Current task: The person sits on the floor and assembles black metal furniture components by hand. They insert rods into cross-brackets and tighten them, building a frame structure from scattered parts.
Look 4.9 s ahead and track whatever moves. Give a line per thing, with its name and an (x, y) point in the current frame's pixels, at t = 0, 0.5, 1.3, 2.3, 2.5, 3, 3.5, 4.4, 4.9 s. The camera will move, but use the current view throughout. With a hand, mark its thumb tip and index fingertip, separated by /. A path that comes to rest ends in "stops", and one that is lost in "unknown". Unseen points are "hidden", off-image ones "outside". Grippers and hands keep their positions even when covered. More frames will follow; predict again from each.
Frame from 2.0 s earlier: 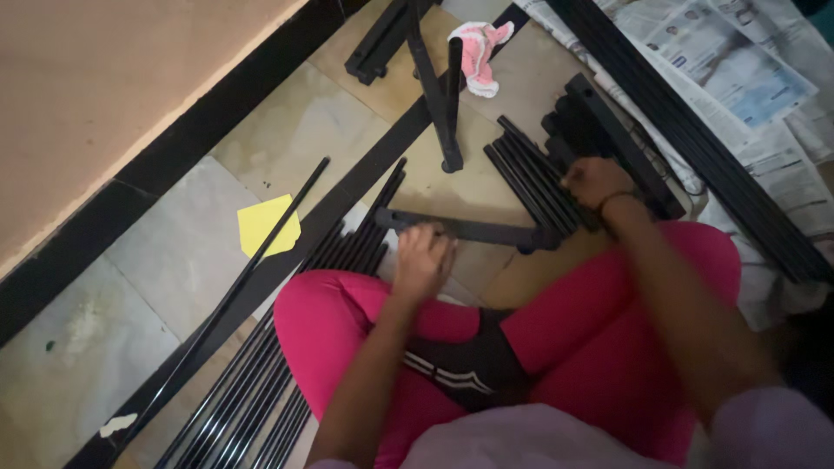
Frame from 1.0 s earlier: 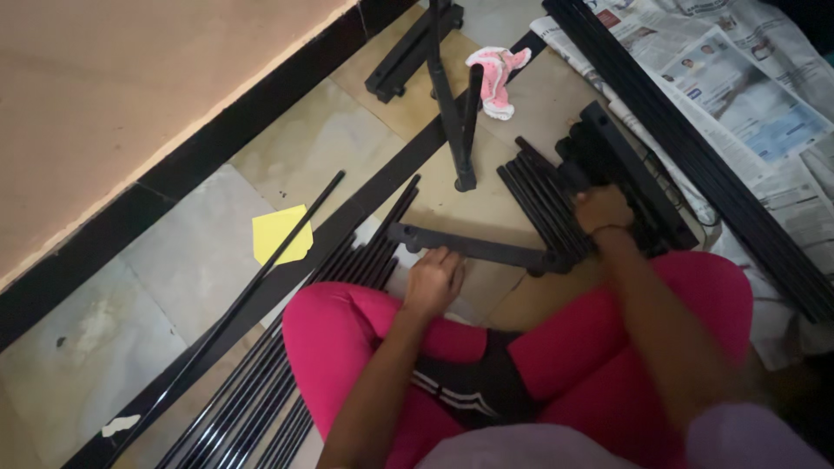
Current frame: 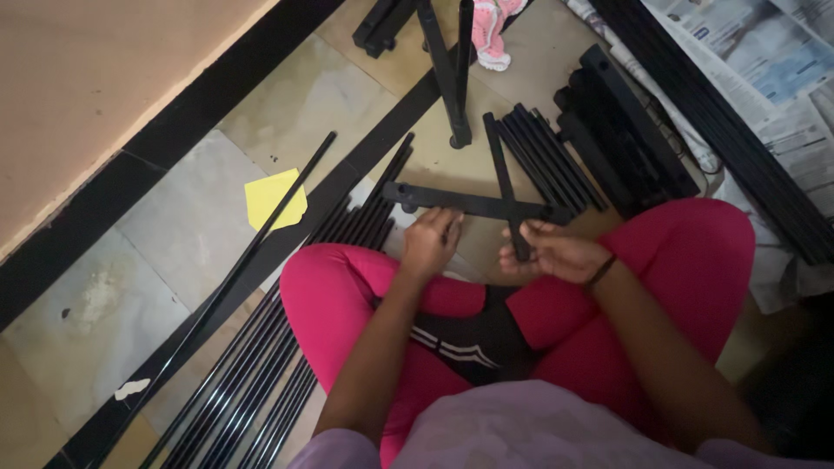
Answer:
short black metal rod: (504, 186) (451, 216) (451, 217) (352, 198) (351, 179) (383, 173) (401, 160) (396, 172) (393, 172)
left hand: (458, 221)/(458, 216) (448, 215)/(454, 209) (424, 209)/(392, 177) (388, 178)/(392, 175) (392, 178)/(391, 177) (408, 177)/(401, 177) (415, 180)/(404, 164) (408, 147)/(406, 174) (413, 159)/(404, 176)
right hand: (525, 230)/(507, 239) (504, 263)/(497, 249) (499, 259)/(488, 251) (464, 225)/(463, 214) (426, 220)/(439, 184) (434, 217)/(446, 196) stops

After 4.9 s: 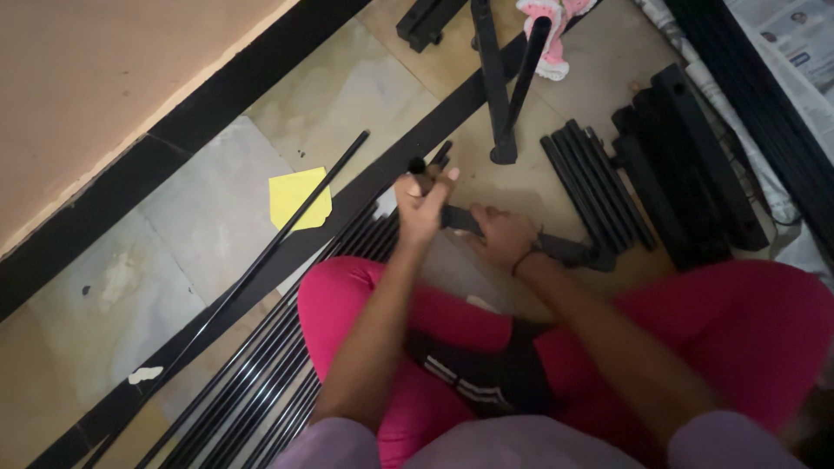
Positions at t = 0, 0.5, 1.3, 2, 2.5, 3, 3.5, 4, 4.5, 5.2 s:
black plastic cross-bracket with feet: (519, 237) (514, 237) (513, 239) (521, 238) (519, 240) (516, 239) (518, 243) (518, 241) (517, 238) (433, 260)
short black metal rod: (426, 186) (422, 176) (418, 185) (429, 174) (435, 180) (422, 183) (427, 186) (416, 195) (428, 173) (545, 122)
left hand: (449, 175)/(437, 193) (445, 161)/(439, 180) (444, 193)/(432, 202) (455, 156)/(448, 173) (453, 158)/(452, 177) (445, 194)/(422, 201) (445, 158)/(443, 185) (438, 196)/(430, 199) (441, 195)/(428, 163) (351, 207)/(351, 180)
right hand: (460, 235)/(474, 215) (458, 235)/(472, 212) (460, 239)/(474, 221) (463, 235)/(472, 215) (468, 237)/(477, 222) (459, 236)/(475, 219) (464, 242)/(473, 223) (459, 239)/(474, 221) (458, 236)/(473, 216) (423, 257)/(432, 253)

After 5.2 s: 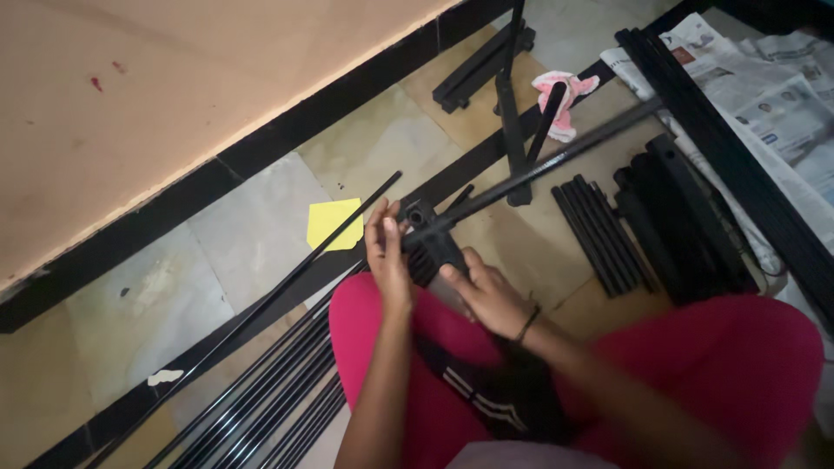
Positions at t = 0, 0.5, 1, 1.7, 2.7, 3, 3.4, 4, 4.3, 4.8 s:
black plastic cross-bracket with feet: (453, 276) (489, 291) (483, 285) (467, 303) (464, 295) (464, 299) (470, 318) (486, 329) (478, 326) (475, 342)
short black metal rod: (554, 162) (638, 244) (641, 267) (604, 281) (601, 321) (594, 316) (609, 298) (647, 283) (635, 289) (627, 303)
left hand: (388, 222)/(387, 201) (491, 241)/(504, 251) (497, 229)/(509, 250) (511, 250)/(488, 262) (528, 257)/(510, 261) (540, 256)/(512, 262) (534, 250)/(503, 253) (531, 240)/(522, 275) (520, 240)/(513, 274) (528, 257)/(514, 280)
right hand: (446, 270)/(452, 271) (509, 247)/(483, 240) (575, 275)/(588, 242) (548, 259)/(569, 259) (574, 268)/(585, 306) (567, 269)/(575, 315) (557, 272)/(579, 291) (571, 262)/(595, 267) (587, 284)/(614, 282) (560, 284)/(588, 288)

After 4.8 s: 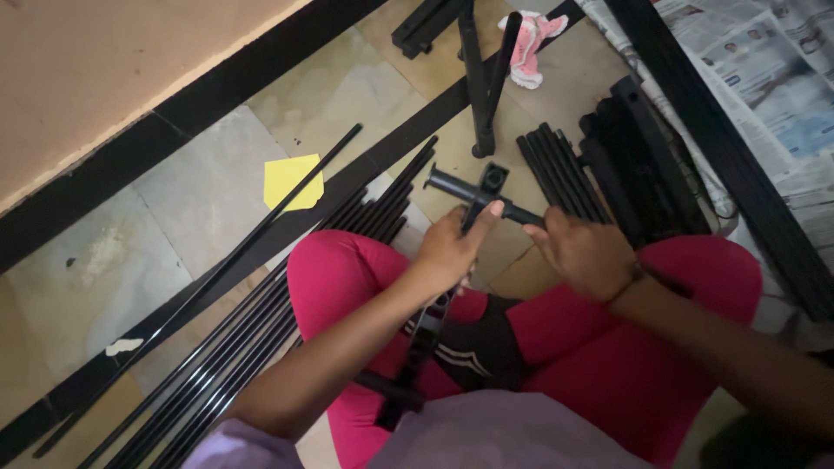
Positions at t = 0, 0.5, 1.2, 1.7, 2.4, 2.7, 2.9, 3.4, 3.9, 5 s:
black plastic cross-bracket with feet: (443, 293) (425, 276) (444, 251) (442, 246) (440, 261) (481, 299) (491, 285) (502, 272) (544, 272) (526, 283)
short black metal rod: (597, 251) (579, 290) (594, 333) (593, 332) (650, 229) (612, 167) (491, 123) (408, 167) (424, 192) (410, 230)
left hand: (497, 203)/(484, 230) (503, 222)/(473, 223) (522, 222)/(514, 241) (541, 229)/(510, 229) (482, 164)/(486, 224) (513, 202)/(531, 255) (521, 206)/(536, 250) (506, 214)/(509, 242) (506, 219)/(492, 199) (478, 210)/(467, 246)
right hand: (531, 234)/(559, 238) (529, 243)/(544, 257) (570, 254)/(565, 290) (570, 238)/(564, 298) (640, 174)/(580, 175) (561, 210)/(528, 210) (560, 219)/(524, 244) (563, 216)/(532, 207) (560, 176)/(547, 187) (530, 203)/(510, 258)

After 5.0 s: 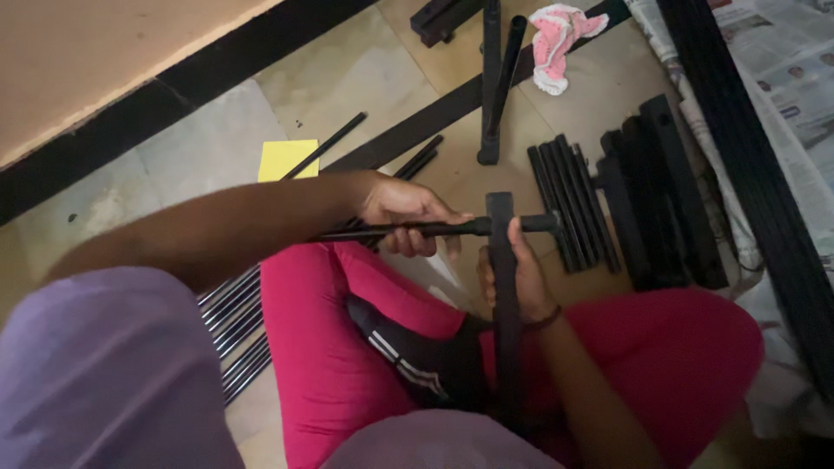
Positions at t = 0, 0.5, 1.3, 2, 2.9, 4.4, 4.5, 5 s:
black plastic cross-bracket with feet: (507, 306) (505, 304) (502, 300) (526, 362) (475, 241) (483, 248) stops
short black metal rod: (388, 232) (393, 228) (394, 211) (430, 194) (362, 164) (408, 177) stops
short black metal rod: hidden hidden hidden hidden hidden (587, 199) (581, 185) (505, 242)
left hand: (464, 219)/(448, 257) (463, 219)/(427, 241) (456, 212)/(428, 208) (440, 230)/(450, 203) (387, 168)/(382, 164) (431, 229)/(405, 191) (432, 232)/(398, 189) (450, 265)/(456, 240)
right hand: (523, 219)/(494, 277) (522, 219)/(482, 244) (504, 215)/(494, 261) (483, 261)/(450, 283) (619, 206)/(579, 230) (579, 210)/(597, 197) (595, 217)/(603, 218) (510, 292)/(500, 280)

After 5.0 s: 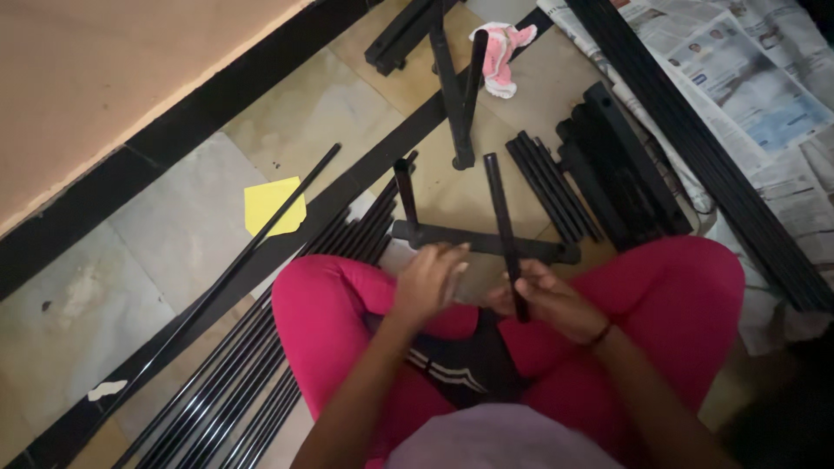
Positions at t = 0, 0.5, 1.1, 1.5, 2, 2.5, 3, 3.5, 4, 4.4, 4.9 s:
black plastic cross-bracket with feet: (485, 244) (485, 244) (485, 244) (485, 244) (482, 244) (469, 232) (464, 237) (465, 237) (499, 238) (497, 235) (480, 229)
short black metal rod: (407, 195) (407, 195) (407, 195) (407, 195) (405, 193) (372, 183) (359, 195) (363, 197) (402, 194) (401, 185) (389, 173)
short black metal rod: (506, 237) (529, 226) (539, 224) (494, 291) (418, 243) (450, 239) (540, 198) (561, 203) (586, 206) stops
left hand: (463, 267)/(464, 244) (467, 263)/(476, 240) (467, 267)/(478, 250) (467, 280)/(498, 254) (445, 247)/(449, 236) (483, 248)/(479, 235) (558, 217)/(547, 210) (568, 223)/(557, 208) (578, 232)/(569, 216) (571, 233)/(577, 196) (542, 268)/(541, 226)
right hand: (521, 280)/(509, 272) (535, 266)/(516, 264) (540, 260)/(520, 258) (511, 308)/(494, 318) (571, 264)/(565, 225) (546, 252)/(542, 230) (546, 256)/(532, 235) (548, 237)/(538, 225) (592, 178)/(557, 169) (576, 155)/(571, 194) (565, 161)/(576, 203)

